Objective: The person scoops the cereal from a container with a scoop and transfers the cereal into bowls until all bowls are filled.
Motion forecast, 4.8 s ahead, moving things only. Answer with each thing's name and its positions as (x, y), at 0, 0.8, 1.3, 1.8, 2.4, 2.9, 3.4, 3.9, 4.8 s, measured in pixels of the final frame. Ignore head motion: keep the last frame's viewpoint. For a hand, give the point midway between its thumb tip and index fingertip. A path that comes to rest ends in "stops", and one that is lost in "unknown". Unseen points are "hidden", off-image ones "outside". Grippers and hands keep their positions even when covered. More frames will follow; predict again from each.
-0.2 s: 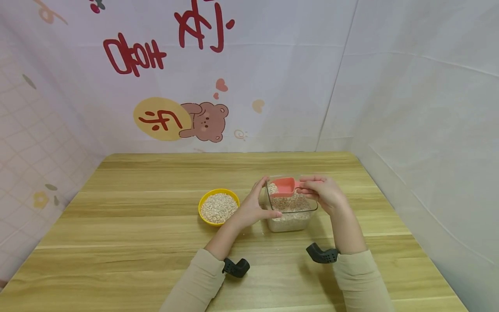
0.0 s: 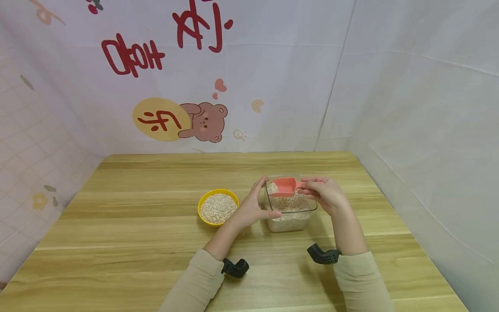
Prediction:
pink plastic scoop: (285, 186) (288, 185) (289, 184) (285, 182) (268, 184) (256, 185) (246, 185) (241, 187) (237, 187)
right hand: (304, 183) (306, 182) (307, 180) (304, 179) (287, 182) (274, 181) (262, 180) (255, 182) (249, 185)

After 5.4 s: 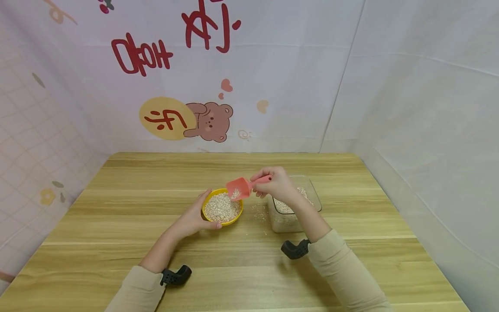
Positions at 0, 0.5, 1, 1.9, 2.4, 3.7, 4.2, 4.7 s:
pink plastic scoop: (240, 188) (238, 186) (237, 186) (249, 183) (265, 181) (290, 187) (288, 192) hidden
right hand: (253, 186) (249, 184) (245, 183) (264, 180) (284, 179) (310, 185) (306, 189) unknown

